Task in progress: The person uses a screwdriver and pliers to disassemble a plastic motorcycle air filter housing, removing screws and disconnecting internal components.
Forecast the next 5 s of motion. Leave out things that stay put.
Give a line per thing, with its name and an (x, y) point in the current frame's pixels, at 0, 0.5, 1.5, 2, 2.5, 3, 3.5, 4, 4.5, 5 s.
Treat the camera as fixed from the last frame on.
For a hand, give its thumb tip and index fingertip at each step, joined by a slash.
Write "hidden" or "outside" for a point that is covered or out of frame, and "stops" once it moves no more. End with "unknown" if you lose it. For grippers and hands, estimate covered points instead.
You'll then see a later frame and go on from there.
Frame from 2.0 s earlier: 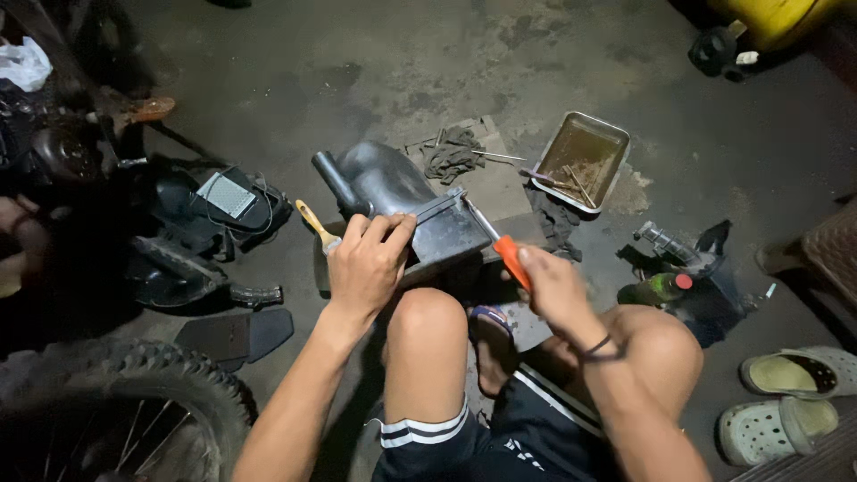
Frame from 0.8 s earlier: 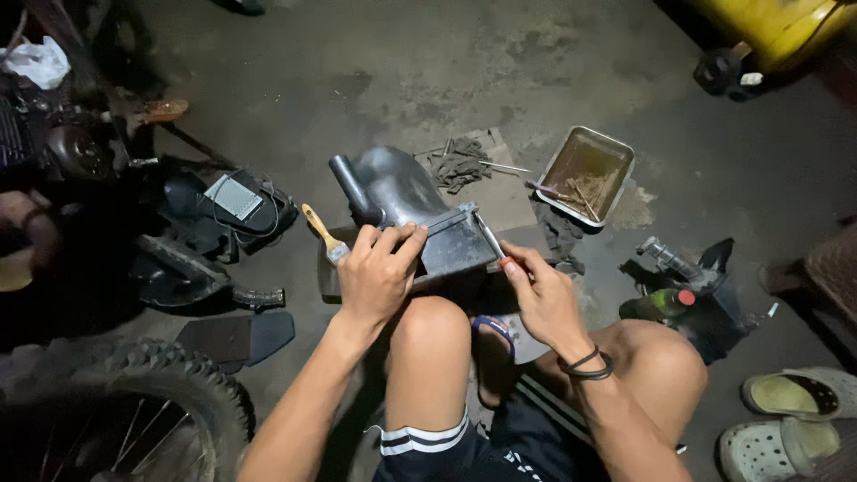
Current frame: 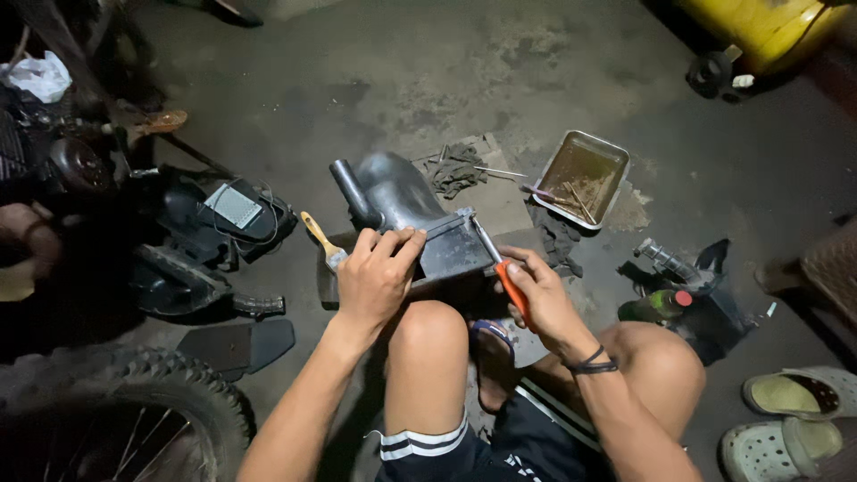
closed black air filter box with hose: (414, 222) (414, 216) (393, 181) (327, 151) (339, 159) (359, 150) (361, 156) (353, 128) (361, 79) (346, 94)
orange-handled screwdriver: (503, 268) (537, 201) (509, 243) stops
left hand: (411, 249)/(421, 240) (390, 213)/(406, 191) (316, 183)/(311, 164) (312, 232)/(307, 237) (315, 231)/(315, 230) (340, 227)/(345, 223) (327, 224)/(339, 220) (294, 209)/(331, 207) (356, 201)/(363, 186) (347, 197)/(356, 193)
right hand: (512, 266)/(501, 250) (536, 227)/(539, 195) (488, 189)/(488, 152) (432, 212)/(433, 143) (436, 165)/(435, 141) (450, 155)/(442, 144) (452, 154)/(438, 139) (448, 151)/(445, 144) (454, 116)/(422, 149) (452, 126)/(411, 157)

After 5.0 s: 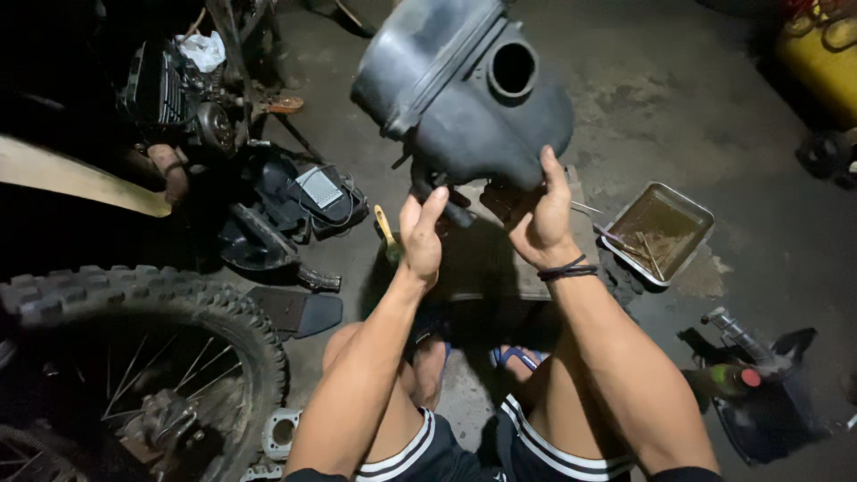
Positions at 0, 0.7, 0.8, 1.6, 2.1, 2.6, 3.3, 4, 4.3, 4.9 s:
closed black air filter box with hose: (463, 99) (421, 113) (371, 141) (328, 235) (333, 239) (337, 246) (336, 246) (352, 238) stops
left hand: (440, 188)/(447, 188) (406, 179)/(402, 182) (370, 161)/(361, 176) (327, 237)/(311, 250) (338, 250)/(331, 257) (343, 261)/(334, 271) (325, 242)/(319, 249) (325, 255)/(316, 251) (393, 197)/(383, 181) (544, 218)/(540, 197)
right hand: (552, 143)/(505, 165) (513, 164)/(489, 183) (475, 215)/(486, 212) (482, 235)/(478, 210) (474, 226)/(475, 203) (476, 221)/(477, 196) (482, 219)/(484, 194) (492, 222)/(494, 194) (514, 223)/(522, 199) (734, 283)/(747, 265)

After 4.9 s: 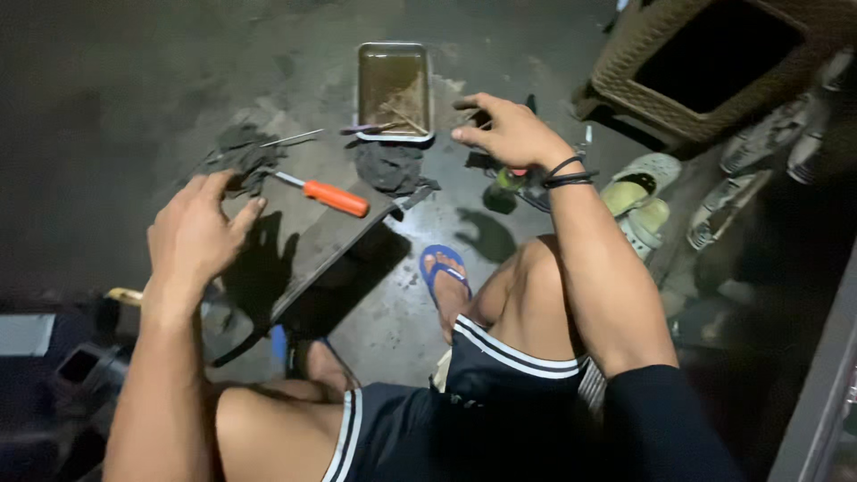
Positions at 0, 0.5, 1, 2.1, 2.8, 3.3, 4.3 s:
open black air filter housing with ribbed tube: (533, 174) (533, 174) (540, 151) (518, 146) outside (162, 157) (176, 205)
left hand: (258, 203)/(236, 181) (297, 173)/(283, 151) (300, 172)/(286, 150) (149, 267)/(116, 241) (137, 329)/(108, 295) (11, 350)/outside (147, 264)/(111, 252)
right hand: (454, 133)/(453, 104) (554, 107)/(557, 99) (557, 145)/(573, 134) (519, 151)/(550, 149) (500, 8)/outside (213, 104)/(172, 131) (222, 158)/(227, 167)

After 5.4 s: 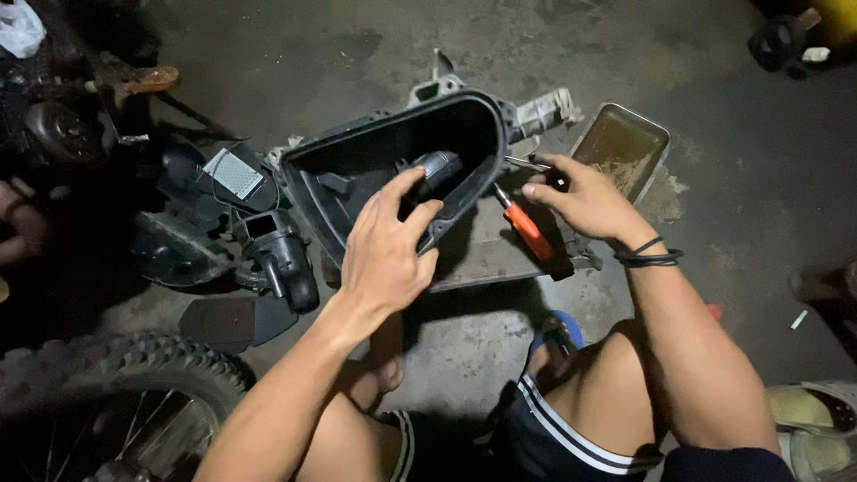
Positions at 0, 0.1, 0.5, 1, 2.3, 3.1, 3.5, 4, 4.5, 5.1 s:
open black air filter housing with ribbed tube: (402, 174) (401, 179) (415, 196) (420, 189) (402, 173) (444, 219) (439, 211) (438, 212) (412, 176) (416, 174)
left hand: (430, 240)/(436, 206) (427, 246)/(438, 212) (437, 267)/(443, 231) (458, 261)/(450, 215) (404, 228)/(399, 203) (448, 290)/(459, 255) (444, 278)/(453, 247) (441, 287)/(453, 249) (411, 237)/(415, 206) (372, 215)/(353, 173)
right hand: (525, 191)/(535, 162) (534, 189)/(546, 160) (531, 205)/(539, 199) (542, 195)/(549, 189) (521, 170)/(539, 136) (521, 213)/(515, 192) (522, 210)/(521, 202) (522, 210)/(525, 204) (517, 191)/(521, 161) (510, 179)/(517, 130)

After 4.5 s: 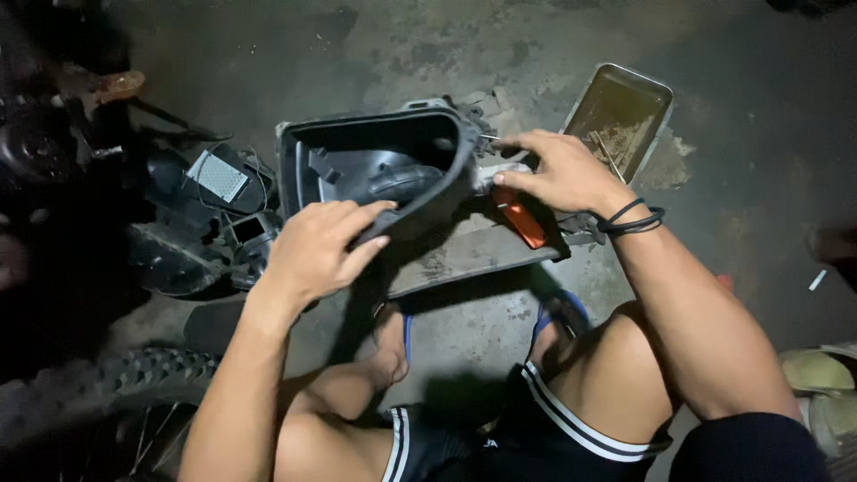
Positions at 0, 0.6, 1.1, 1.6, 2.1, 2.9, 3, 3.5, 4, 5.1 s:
open black air filter housing with ribbed tube: (382, 174) (387, 170) (384, 176) (385, 174) (374, 180) (376, 192) (375, 192) (371, 193) (363, 202) (361, 203)
left hand: (385, 242)/(387, 206) (346, 218)/(322, 174) (339, 223)/(315, 187) (330, 221)/(302, 182) (323, 225)/(294, 188) (323, 227)/(299, 210) (325, 228)/(301, 212) (322, 234)/(302, 217) (324, 240)/(303, 222) (319, 245)/(301, 227)
right hand: (498, 180)/(501, 144) (489, 167)/(493, 112) (473, 157)/(474, 103) (467, 161)/(474, 88) (502, 197)/(502, 164) (497, 202)/(501, 170) (495, 203)/(499, 171) (492, 202)/(499, 173) (490, 203)/(500, 176) (485, 204)/(495, 180)

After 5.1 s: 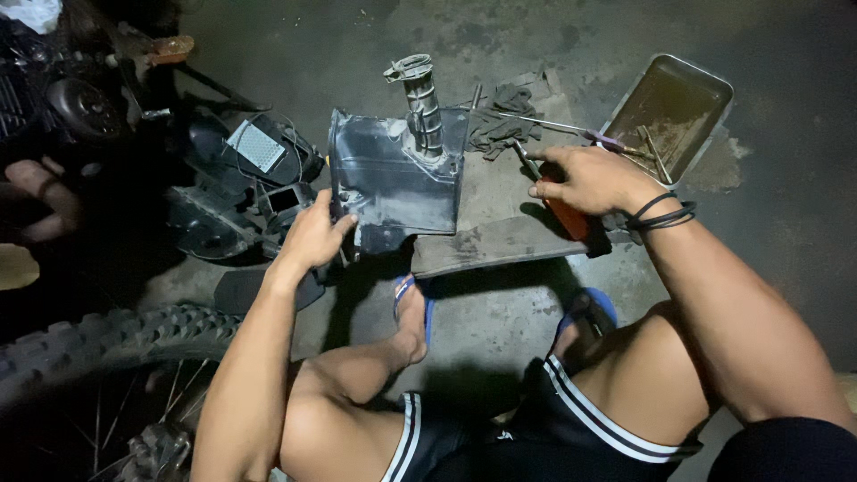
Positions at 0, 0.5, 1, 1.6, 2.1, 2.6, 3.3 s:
orange-handled screwdriver: (558, 204) (558, 204) (558, 204) (558, 204) (558, 204) (558, 204) (583, 175)
open black air filter housing with ribbed tube: (398, 179) (396, 179) (406, 187) (433, 192) (439, 191) (444, 191) (424, 181)
left hand: (352, 218)/(336, 199) (343, 216)/(335, 196) (365, 220)/(353, 210) (408, 235)/(401, 214) (433, 230)/(418, 204) (448, 239)/(431, 210) (382, 168)/(385, 165)
right hand: (526, 189)/(538, 166) (531, 190)/(540, 165) (570, 146)/(586, 127) (579, 141)/(583, 133) (575, 129)/(582, 133) (568, 142)/(584, 134) (561, 177)/(581, 167)

